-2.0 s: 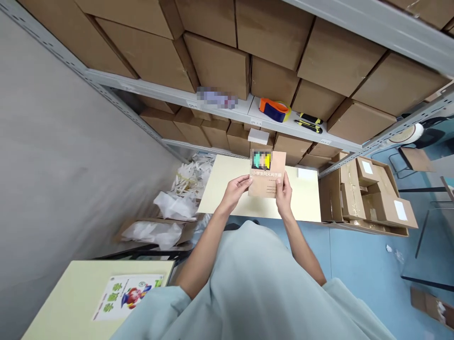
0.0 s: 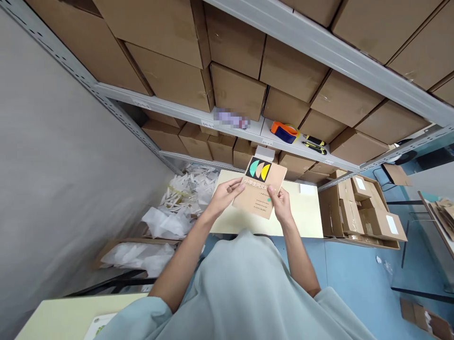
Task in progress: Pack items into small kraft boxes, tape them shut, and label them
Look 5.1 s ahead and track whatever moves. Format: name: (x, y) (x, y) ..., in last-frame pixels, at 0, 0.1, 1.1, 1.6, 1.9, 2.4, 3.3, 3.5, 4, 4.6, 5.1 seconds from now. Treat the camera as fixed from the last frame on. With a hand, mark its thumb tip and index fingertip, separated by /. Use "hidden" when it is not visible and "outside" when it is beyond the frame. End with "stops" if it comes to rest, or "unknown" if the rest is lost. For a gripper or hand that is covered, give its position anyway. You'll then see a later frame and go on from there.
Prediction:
kraft-cover book: (260, 187) (260, 189) (268, 192) (261, 178) (265, 186) (263, 188) (261, 200) (264, 190) (260, 201) (262, 198) (233, 189)
left hand: (248, 186)/(248, 181) (250, 186)/(252, 188) (257, 194)/(258, 192) (260, 189)/(257, 184) (265, 201)/(268, 193) (249, 190)/(245, 185) (248, 196)/(248, 190) (251, 189)/(248, 192) (256, 188)/(257, 191) (259, 202)/(263, 196) (224, 190)/(224, 187)
right hand: (270, 187)/(265, 188) (269, 187)/(265, 189) (277, 195)/(269, 192) (268, 196)/(268, 186) (274, 188)/(270, 190) (273, 193)/(267, 189) (276, 204)/(275, 192) (277, 196)/(275, 206) (281, 196)/(271, 203) (261, 202)/(260, 207) (243, 189)/(242, 188)

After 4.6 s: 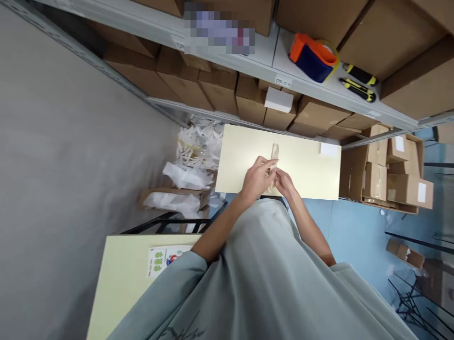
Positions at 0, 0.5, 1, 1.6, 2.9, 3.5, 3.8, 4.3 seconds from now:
kraft-cover book: (274, 162) (239, 146) (237, 144) stops
crumpled white foam piece: hidden hidden hidden (165, 208) (175, 211) (180, 208) (180, 208) (176, 204)
left hand: (270, 169)/(275, 161) (229, 148)/(228, 144) (237, 157)/(238, 152) (222, 180)/(223, 174) (179, 213)/(177, 213) (179, 210)/(180, 216) (176, 210)/(169, 213) (172, 202)/(161, 207)
right hand: (272, 167)/(271, 171) (250, 148)/(249, 146) (255, 160)/(257, 159) (243, 176)/(245, 173) (178, 209)/(177, 210) (165, 205)/(170, 205) (168, 203)/(171, 202) (179, 185)/(177, 181)

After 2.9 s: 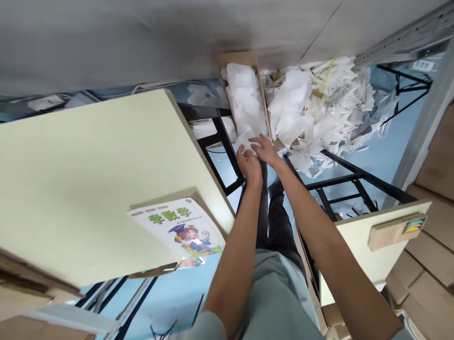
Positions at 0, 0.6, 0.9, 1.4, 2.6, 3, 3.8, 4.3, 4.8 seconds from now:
white foam wrapping sheet: (289, 106) (289, 106) (289, 106) (290, 97) (406, 227) (386, 289) (352, 259) (349, 254) (377, 278)
spare white foam sheet: hidden hidden hidden hidden (416, 204) (393, 275) (355, 236) (353, 235) (370, 250)
crumpled white foam piece: (246, 142) (252, 147) (250, 142) (252, 132) (248, 135) stops
left hand: (245, 151)/(242, 143) (251, 151)/(239, 148) (250, 147)/(239, 133) (263, 139)/(250, 126) outside/(413, 230) (426, 320)/(400, 289) (358, 260)/(358, 255) (354, 264)/(351, 261) (377, 285)/(384, 266)
right hand: (251, 146)/(247, 142) (260, 140)/(257, 138) (262, 137)/(260, 133) (274, 117)/(276, 108) outside/(429, 272) outside/(397, 323) (376, 294)/(364, 290) (364, 278)/(367, 273) (408, 316)/(395, 300)

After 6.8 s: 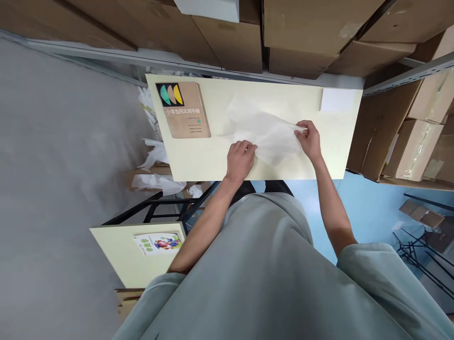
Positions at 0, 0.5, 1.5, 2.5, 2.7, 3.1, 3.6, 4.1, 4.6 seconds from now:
kraft-cover book: (184, 110) (184, 110) (184, 110) (184, 110) (184, 110) (184, 110) (181, 109) (220, 126) (279, 140)
left hand: (250, 149)/(257, 149) (242, 123)/(232, 111) (229, 134)/(221, 137) (271, 163)/(265, 140) (273, 158)/(269, 138) (253, 148)/(245, 130) unknown
right hand: (294, 130)/(296, 125) (294, 137)/(291, 125) (324, 131)/(324, 138) (276, 150)/(282, 135) (276, 147)/(285, 133) (267, 143)/(276, 129) (189, 134)/(197, 122) (230, 144)/(245, 127) (287, 146)/(291, 142)

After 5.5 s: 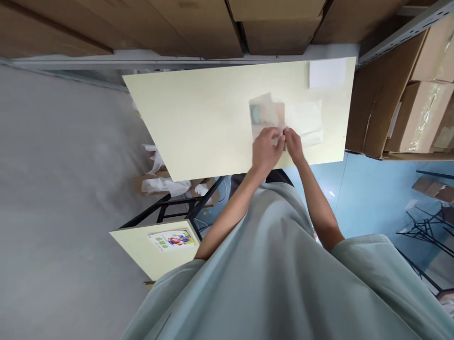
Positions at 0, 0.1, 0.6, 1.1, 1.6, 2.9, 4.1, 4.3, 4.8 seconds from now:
kraft-cover book: (268, 123) (268, 123) (268, 123) (268, 123) (269, 126) (149, 120) hidden hidden hidden
white foam wrapping sheet: (277, 119) (280, 119) (287, 123) (267, 117) (267, 124) (160, 117) (149, 117) stops
flat kraft box with two labels: hidden hidden hidden hidden hidden hidden (174, 324) (174, 324) (178, 337)
left hand: (281, 136)/(280, 138) (289, 136)/(289, 138) (287, 139)/(289, 133) (267, 120)/(263, 125) (254, 121)/(252, 124) (150, 125)/(136, 117) (151, 311)/(143, 310) (172, 315)/(167, 315) (203, 313)/(203, 313)
right hand: (284, 126)/(278, 132) (295, 123)/(288, 129) (315, 125)/(315, 129) (257, 132)/(258, 130) (279, 128)/(285, 125) (164, 113)/(174, 109) (129, 310)/(114, 294) (152, 331)/(144, 317) (196, 301)/(195, 295)

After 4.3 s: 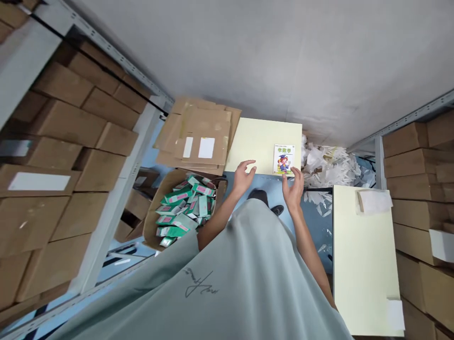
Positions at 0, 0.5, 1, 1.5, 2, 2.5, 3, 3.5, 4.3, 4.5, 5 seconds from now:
flat kraft box with two labels: (204, 138) (187, 136) (179, 135) (171, 132) (167, 127) (169, 132) (163, 132) (174, 147) hidden hidden hidden
small kraft box with one label: hidden hidden hidden hidden (212, 126) (213, 136) (214, 125) (308, 217) (411, 279) (419, 286) (424, 287)
left hand: (254, 167)/(255, 162) (197, 163)/(192, 160) (190, 157)/(187, 160) (191, 156)/(187, 159) (194, 157)/(189, 159) (187, 160)/(183, 159) (189, 157)/(186, 161) (297, 161)/(297, 147) (390, 241)/(397, 238) (393, 251)/(404, 250) (402, 256)/(406, 254)
right hand: (284, 175)/(288, 168) (215, 160)/(220, 160) (210, 158)/(214, 159) (211, 158)/(219, 160) (215, 150)/(216, 151) (201, 153)/(209, 152) (227, 149)/(238, 155) (325, 271)/(324, 265) (401, 317)/(410, 316) (409, 305)/(415, 312) (406, 315)/(394, 310)

